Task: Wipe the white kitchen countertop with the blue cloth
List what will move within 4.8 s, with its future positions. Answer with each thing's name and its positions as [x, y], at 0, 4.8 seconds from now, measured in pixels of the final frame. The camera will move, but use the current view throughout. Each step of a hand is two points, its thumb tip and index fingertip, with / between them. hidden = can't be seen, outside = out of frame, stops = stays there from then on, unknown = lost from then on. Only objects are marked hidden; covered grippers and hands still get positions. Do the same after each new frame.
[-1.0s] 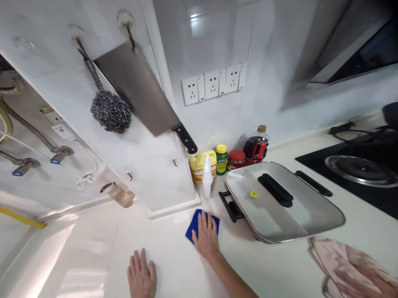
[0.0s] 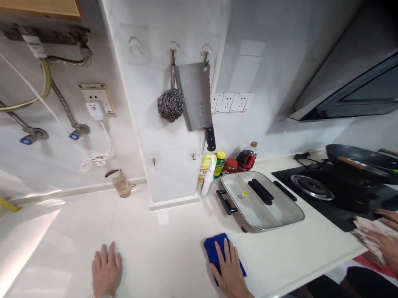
blue cloth: [223, 258] [218, 240]
right hand: [212, 264]/[216, 244] [208, 244]/[213, 226]

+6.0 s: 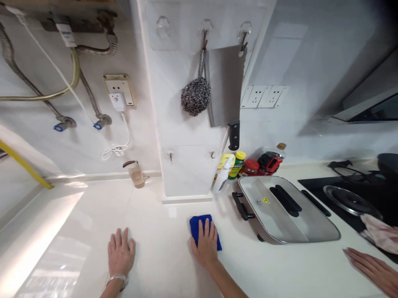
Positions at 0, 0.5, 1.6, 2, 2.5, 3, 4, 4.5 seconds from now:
blue cloth: [205, 233] [222, 260] [152, 242] [187, 280] [276, 286] [288, 280] [197, 287] [173, 268]
right hand: [194, 238]/[201, 222] [212, 266]/[215, 244] [136, 258]/[147, 232] outside/[180, 271] [266, 288]/[275, 268] [288, 281]/[288, 261] [190, 288]/[193, 262] [212, 280]/[212, 263]

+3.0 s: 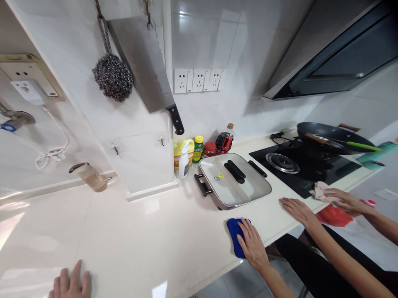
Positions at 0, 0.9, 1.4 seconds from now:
blue cloth: [239, 238] [164, 272] [140, 262]
left hand: [86, 272]/[79, 262] [87, 276]/[81, 265] [145, 261]/[143, 241]
right hand: [239, 238]/[239, 223] [159, 275]/[159, 251] [177, 260]/[176, 245]

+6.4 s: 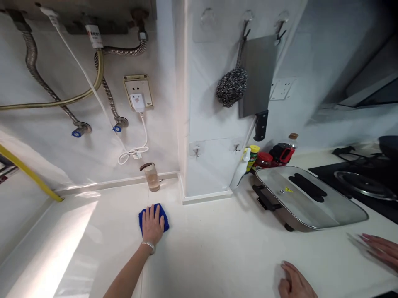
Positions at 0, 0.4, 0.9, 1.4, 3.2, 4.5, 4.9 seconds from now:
blue cloth: [154, 220] [214, 249] [202, 275] [198, 218] [215, 215] outside outside
left hand: [162, 217]/[159, 206] [224, 254]/[222, 233] [211, 278]/[217, 257] [204, 215]/[201, 204] [226, 215]/[224, 203] outside outside

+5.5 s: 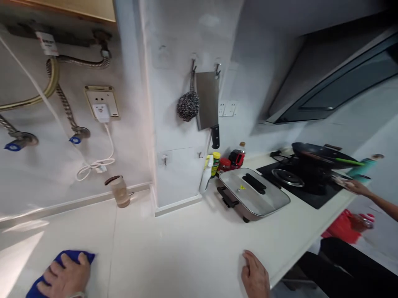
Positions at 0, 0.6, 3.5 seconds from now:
blue cloth: [62, 275] [192, 279] [33, 239]
left hand: [80, 254]/[66, 258] [199, 282]/[200, 260] [54, 232]/[53, 224]

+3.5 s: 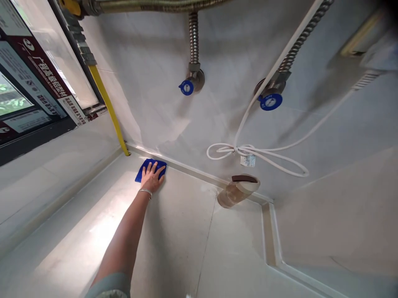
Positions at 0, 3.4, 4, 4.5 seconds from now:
blue cloth: [151, 171] hidden hidden outside

